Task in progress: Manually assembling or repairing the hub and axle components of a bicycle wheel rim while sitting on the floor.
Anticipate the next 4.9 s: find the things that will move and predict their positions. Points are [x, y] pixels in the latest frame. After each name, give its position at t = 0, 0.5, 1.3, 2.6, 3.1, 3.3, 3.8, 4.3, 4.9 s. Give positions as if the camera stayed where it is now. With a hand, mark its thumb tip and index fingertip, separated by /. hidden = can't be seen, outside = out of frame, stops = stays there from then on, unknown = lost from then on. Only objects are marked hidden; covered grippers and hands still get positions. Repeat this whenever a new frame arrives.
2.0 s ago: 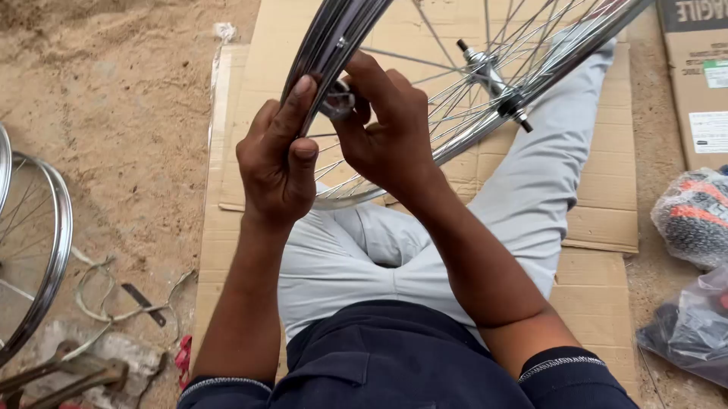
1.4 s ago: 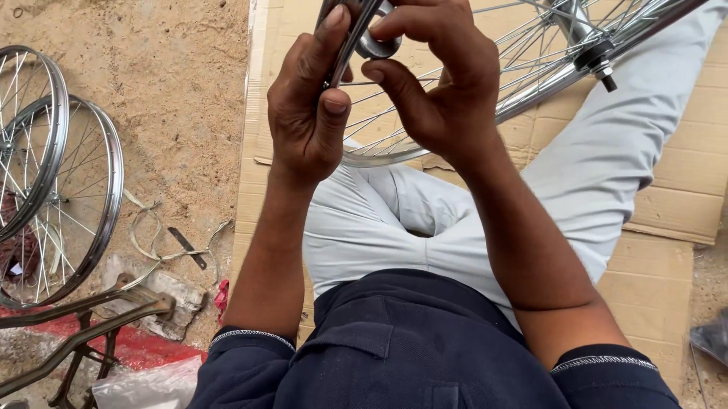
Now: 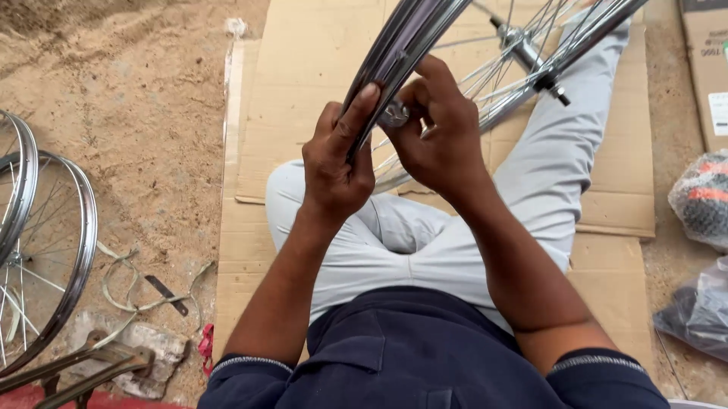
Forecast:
chrome spoked bicycle wheel: [523, 52] [522, 55] [538, 42] [514, 49] [518, 47] [515, 50] [517, 41] [518, 42] [513, 51]
round metal spoke wrench: [394, 112] [393, 104] [395, 85] [366, 80] [359, 84] [358, 86] [356, 71] [355, 84] [357, 87]
left hand: [361, 121]/[363, 78] [366, 121]/[373, 73] [367, 110]/[371, 61] [342, 115]/[346, 65] [336, 122]/[335, 69] [331, 117]/[330, 62] [332, 117]/[329, 70] stops
right hand: [384, 102]/[401, 59] [391, 134]/[406, 103] [374, 126]/[392, 67] [348, 96]/[353, 56] [347, 79]/[353, 44] [360, 98]/[367, 61] [338, 97]/[341, 43] [340, 83]/[348, 45] [354, 117]/[368, 56]

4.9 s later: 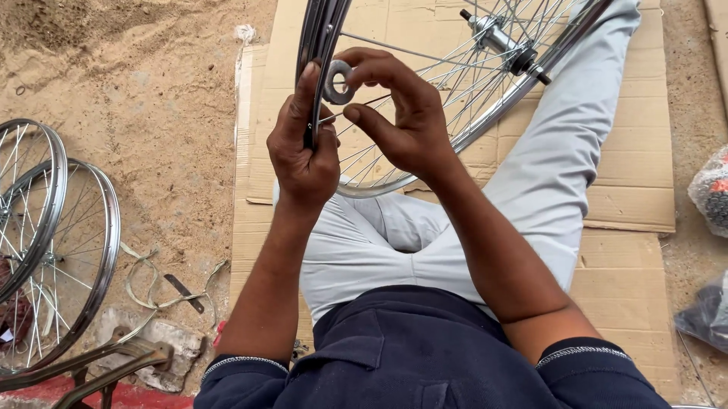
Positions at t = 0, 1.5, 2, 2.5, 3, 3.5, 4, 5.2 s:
chrome spoked bicycle wheel: [497, 39] [477, 90] [492, 68] [484, 66] [493, 33] [498, 27] [491, 31] [494, 12]
round metal spoke wrench: [338, 82] hidden hidden [359, 69] [362, 66] [366, 65] [357, 72] [400, 37]
left hand: [320, 118]/[310, 66] [332, 114]/[330, 67] [329, 115]/[320, 62] [323, 118]/[314, 68] [330, 116]/[319, 62] [330, 115]/[319, 62] [328, 119]/[314, 60] [356, 113]/[346, 35]

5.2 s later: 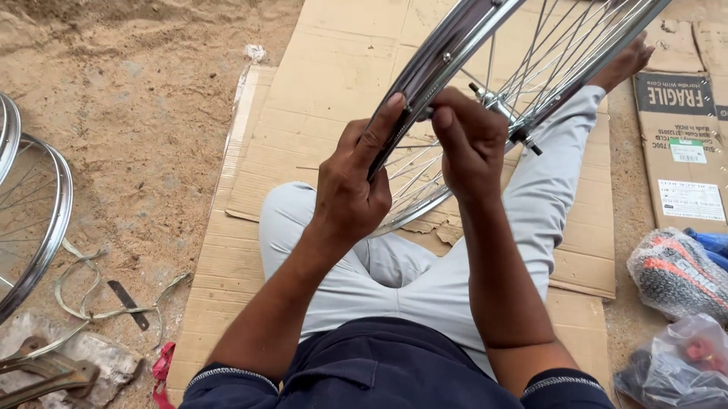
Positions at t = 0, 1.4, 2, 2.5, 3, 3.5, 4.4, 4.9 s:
chrome spoked bicycle wheel: [503, 110] [507, 125] [503, 127] [501, 124] [509, 121] [511, 129] [509, 121] [504, 121]
round metal spoke wrench: [425, 111] [420, 121] [404, 121] [403, 121] [399, 107] [404, 116] [393, 127] [383, 130]
left hand: [375, 162]/[394, 102] [371, 161]/[394, 96] [362, 157]/[381, 97] [356, 152]/[372, 100] [346, 145]/[361, 96] [354, 152]/[375, 104] [356, 152]/[378, 104] [348, 154]/[368, 106]
right hand: [436, 114]/[428, 100] [408, 132]/[435, 88] [396, 138]/[412, 105] [379, 117]/[388, 102] [386, 133]/[402, 93] [384, 109]/[394, 93] [398, 129]/[398, 111] [366, 129]/[377, 93]

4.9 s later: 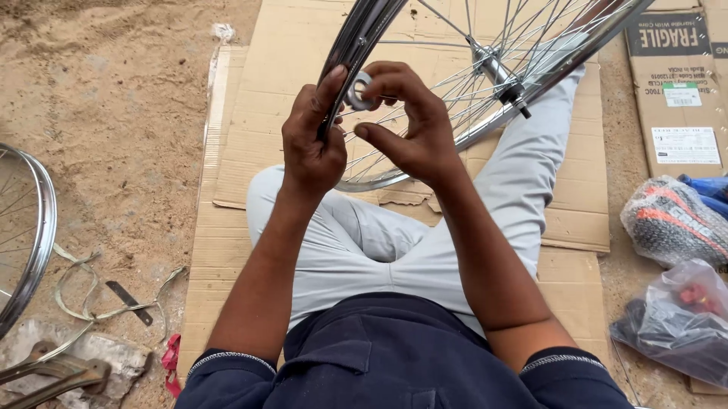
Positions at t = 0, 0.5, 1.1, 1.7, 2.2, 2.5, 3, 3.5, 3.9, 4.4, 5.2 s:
chrome spoked bicycle wheel: [494, 69] [497, 59] [499, 59] [489, 60] [501, 75] [505, 69] [513, 87] [507, 105] [495, 98] [496, 72] [496, 75]
round metal spoke wrench: [361, 91] [359, 88] [372, 89] [411, 71] [372, 73] [362, 61] [381, 58] [361, 68] [356, 76] [351, 67] [357, 81]
left hand: [327, 120]/[340, 64] [332, 118]/[338, 65] [341, 122]/[351, 66] [354, 109]/[349, 51] [340, 110]/[336, 54] [333, 101]/[320, 55] [345, 103]/[329, 58] [341, 106]/[325, 62] [339, 106]/[323, 65] [330, 106]/[315, 64] [332, 114]/[320, 70]
right hand: [342, 91]/[350, 48] [349, 89]/[361, 56] [358, 86]/[375, 45] [400, 88]/[421, 54] [375, 78]/[388, 35] [355, 85]/[368, 54] [380, 85]/[380, 39] [343, 74]/[352, 71] [336, 76]/[347, 72] [331, 78]/[337, 50] [347, 88]/[360, 49]

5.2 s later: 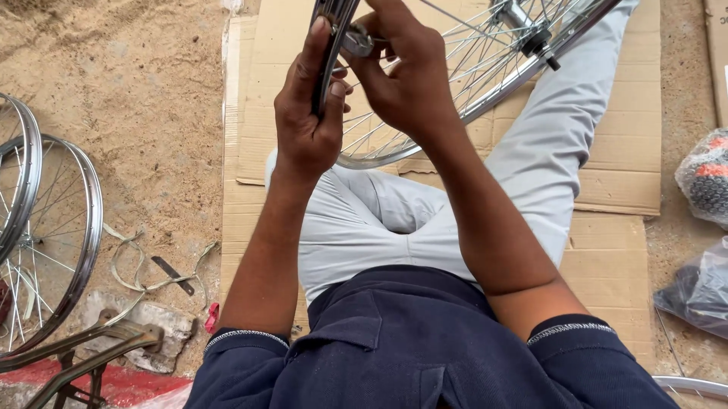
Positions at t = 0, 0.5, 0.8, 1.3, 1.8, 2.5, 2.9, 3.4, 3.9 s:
chrome spoked bicycle wheel: [514, 17] [510, 2] [495, 29] [520, 20] [507, 13] [510, 24] [514, 19] [503, 19] [504, 13]
round metal spoke wrench: [357, 42] [347, 34] [376, 24] outside [383, 44] [362, 66] [364, 63] [357, 67] [362, 59]
left hand: [335, 81]/[315, 34] [335, 77]/[313, 28] [342, 67]/[323, 7] [341, 62]/[347, 46] [330, 63]/[333, 51] [325, 68]/[329, 57] [325, 64]/[329, 55] [322, 59]/[327, 53] [325, 61]/[328, 48]
right hand: [347, 51]/[357, 4] [338, 58]/[342, 25] [376, 40]/[379, 8] [415, 26]/outside [377, 69]/[382, 28] [351, 64]/[354, 22] [355, 67]/[359, 26] [342, 89]/[343, 42] [357, 72]/[366, 36]

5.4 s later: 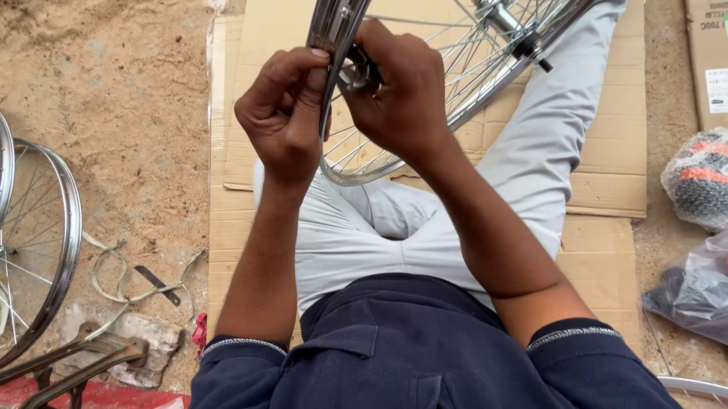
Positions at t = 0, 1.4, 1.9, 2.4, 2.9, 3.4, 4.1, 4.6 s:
chrome spoked bicycle wheel: [504, 20] [459, 83] [475, 67] [480, 61] [502, 46] [507, 33] [489, 55] [504, 49]
round metal spoke wrench: [356, 72] hidden hidden hidden [358, 65] [376, 80] [355, 92] [351, 88]
left hand: [321, 70]/[326, 65] [281, 70]/[308, 107] [275, 78]/[299, 99] [284, 81]/[303, 93] [298, 72]/[305, 75] [320, 75]/[337, 63] [317, 74]/[330, 56] [323, 74]/[335, 51]

